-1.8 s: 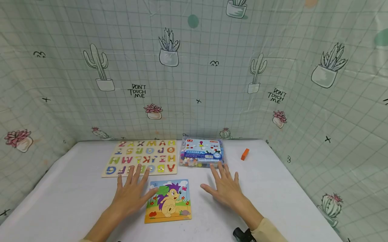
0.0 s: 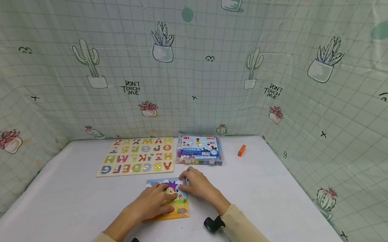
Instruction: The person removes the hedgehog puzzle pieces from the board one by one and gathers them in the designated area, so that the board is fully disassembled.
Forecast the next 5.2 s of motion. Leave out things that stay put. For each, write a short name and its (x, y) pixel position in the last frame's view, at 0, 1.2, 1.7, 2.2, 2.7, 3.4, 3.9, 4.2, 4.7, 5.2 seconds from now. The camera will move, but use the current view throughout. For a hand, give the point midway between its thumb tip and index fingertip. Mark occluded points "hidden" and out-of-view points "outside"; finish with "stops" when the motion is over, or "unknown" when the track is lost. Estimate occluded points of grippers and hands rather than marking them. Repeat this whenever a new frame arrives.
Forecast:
jigsaw piece with cloud and pink butterfly: (178, 184) (179, 184) (179, 183) (189, 178) (215, 177) (239, 180) stops
right hand: (181, 182) (182, 181) (182, 179) (192, 171) (217, 170) (240, 174) (242, 175) (242, 175) (242, 174) (222, 172)

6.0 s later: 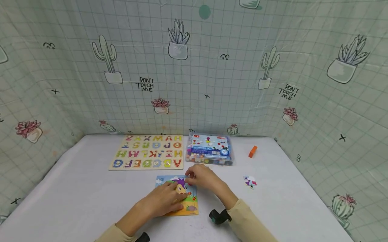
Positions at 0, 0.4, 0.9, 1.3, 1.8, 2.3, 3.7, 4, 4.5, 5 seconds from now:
jigsaw piece with purple spikes and green leaves: (176, 180) (176, 180) (176, 180) (176, 180) (176, 180) (175, 180) (188, 181) (202, 182) (223, 187) (237, 195)
right hand: (187, 177) (183, 178) (181, 181) (180, 180) (180, 178) (181, 177) (194, 175) (203, 176) (224, 181) (238, 188)

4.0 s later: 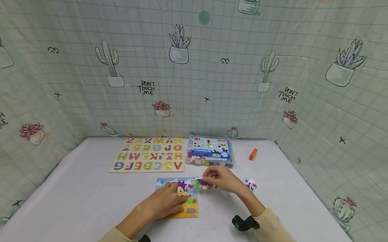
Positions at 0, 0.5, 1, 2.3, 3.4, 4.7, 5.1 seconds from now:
jigsaw piece with purple spikes and green leaves: (202, 184) (223, 189) (237, 197) (247, 202) stops
left hand: (188, 203) (188, 203) (188, 203) (188, 203) (188, 202) (187, 204) (192, 216)
right hand: (204, 178) (224, 184) (239, 190) (248, 196) (209, 186) (174, 185) (174, 185)

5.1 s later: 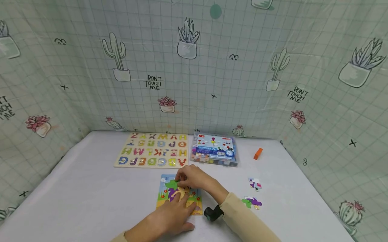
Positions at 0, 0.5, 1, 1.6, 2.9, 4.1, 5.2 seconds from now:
jigsaw piece with blue sky and green treetop: (167, 181) (167, 181) (167, 181) (169, 180) (227, 181) (220, 182) (220, 182)
right hand: (179, 182) (184, 181) (177, 181) (176, 177) (227, 175) (220, 175) (243, 193)

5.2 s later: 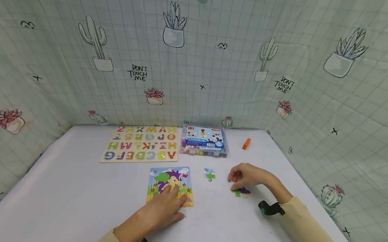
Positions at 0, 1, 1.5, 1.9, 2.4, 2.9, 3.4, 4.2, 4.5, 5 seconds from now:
jigsaw piece with purple spikes and green leaves: (241, 192) (225, 174) (229, 174) stops
jigsaw piece with hedgehog snout and red flower: (183, 186) (183, 186) (183, 186) (183, 186) (184, 186) (184, 183) (193, 176) (248, 186) stops
right hand: (232, 184) (222, 169) (184, 182) (183, 183) (183, 182) (185, 179) (195, 169) (247, 179) (247, 181) (247, 183)

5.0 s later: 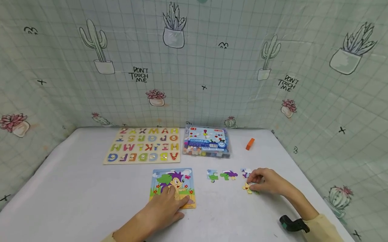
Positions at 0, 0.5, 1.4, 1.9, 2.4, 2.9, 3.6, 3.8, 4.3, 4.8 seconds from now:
jigsaw piece with yellow hedgehog body: (173, 187) (173, 187) (173, 187) (173, 187) (173, 189) (175, 188) (201, 183) (208, 184) (224, 188) (230, 192)
left hand: (189, 206) (186, 209) (182, 211) stops
right hand: (250, 184) (225, 182) (179, 184) (178, 184) (177, 181) (177, 180) (203, 175) (210, 176) (225, 181) (232, 184)

